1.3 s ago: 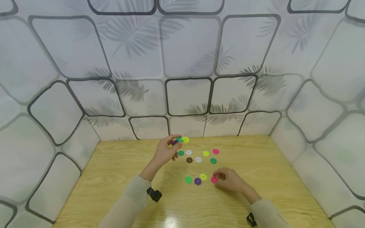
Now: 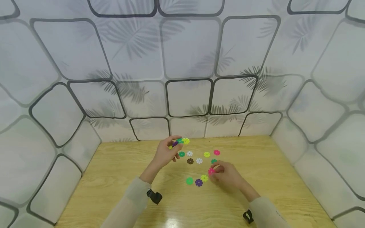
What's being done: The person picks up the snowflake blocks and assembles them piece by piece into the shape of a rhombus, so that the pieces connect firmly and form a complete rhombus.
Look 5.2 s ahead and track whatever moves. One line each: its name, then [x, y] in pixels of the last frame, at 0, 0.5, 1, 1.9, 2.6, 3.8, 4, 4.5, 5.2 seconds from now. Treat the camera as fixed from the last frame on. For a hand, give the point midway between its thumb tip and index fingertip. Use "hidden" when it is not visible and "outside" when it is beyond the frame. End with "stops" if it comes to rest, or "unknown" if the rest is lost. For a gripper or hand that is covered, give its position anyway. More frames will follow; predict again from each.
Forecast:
pink snowflake block: [211, 172] [206, 153] [201, 145] [196, 142] [193, 143] [193, 145] [192, 146] [189, 147] [186, 144]
left hand: [182, 140] [183, 141] [184, 141] [185, 141] [186, 142] [187, 145] [190, 146] [188, 146] [185, 143]
right hand: [210, 171] [207, 153] [201, 144] [196, 141] [193, 141] [193, 143] [193, 144] [196, 147] [201, 167]

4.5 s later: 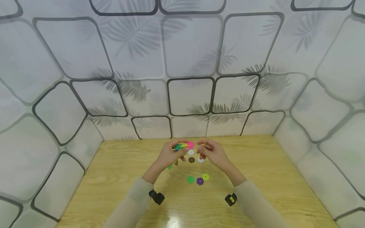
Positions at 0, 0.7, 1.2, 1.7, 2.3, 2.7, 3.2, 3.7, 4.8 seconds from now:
yellow snowflake block: [205, 177] [205, 177] [205, 177] [205, 176] [205, 172] [204, 164] [203, 153] [201, 147] [196, 145]
right hand: [198, 146] [202, 166] [205, 174] [204, 176] [205, 171] [204, 163] [204, 153] [201, 147] [197, 144]

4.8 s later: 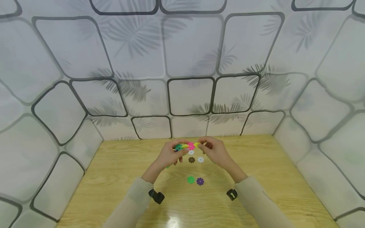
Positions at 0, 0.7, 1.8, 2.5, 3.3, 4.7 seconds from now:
purple snowflake block: [200, 181] [200, 181] [200, 181] [200, 181] [200, 180] [201, 162]
right hand: [197, 144] [197, 143] [194, 147] [197, 166] [198, 181] [202, 161]

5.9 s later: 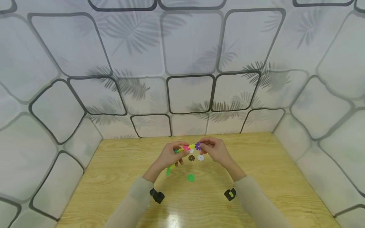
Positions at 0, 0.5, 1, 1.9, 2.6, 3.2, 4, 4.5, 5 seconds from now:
multicolored chain of snowflake blocks: [176, 151] [177, 151] [178, 152] [179, 152] [182, 165] [182, 170] [180, 168] stops
pink snowflake block: [186, 148] [188, 149] [188, 149] [189, 149] [190, 156] [189, 160] [186, 158] stops
purple snowflake block: [198, 146] [200, 146] [199, 147] [199, 147] [198, 147] [194, 148] [190, 145] stops
left hand: [190, 148] [191, 149] [191, 149] [192, 149] [192, 148] [193, 149] [189, 145] [188, 142] [188, 140]
right hand: [199, 144] [200, 143] [199, 144] [199, 143] [198, 142] [198, 145] [213, 155] [215, 157] [216, 159]

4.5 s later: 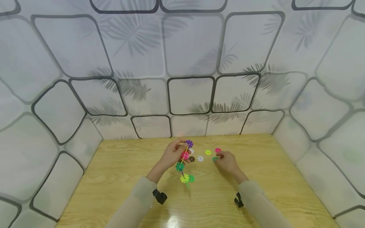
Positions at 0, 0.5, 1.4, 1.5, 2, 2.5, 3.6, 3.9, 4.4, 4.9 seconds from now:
multicolored chain of snowflake blocks: [180, 167] [180, 167] [180, 166] [181, 166] [183, 166] [184, 166] [186, 166] stops
dark green snowflake block: [215, 159] [216, 160] [207, 155] [205, 154] [202, 150] [200, 148] [195, 147] stops
right hand: [215, 158] [216, 159] [208, 157] [206, 156] [202, 152] [200, 150] [196, 149] [195, 151] stops

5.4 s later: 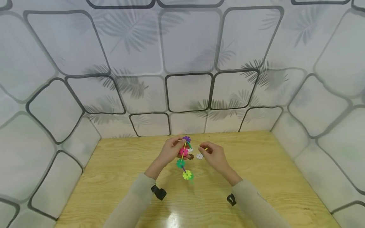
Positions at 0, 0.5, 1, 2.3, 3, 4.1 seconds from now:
white snowflake block: [200, 156] [200, 156] [200, 156] [203, 156] [199, 152] [192, 151]
right hand: [198, 148] [199, 155] [199, 155] [201, 156] [200, 149] [192, 149]

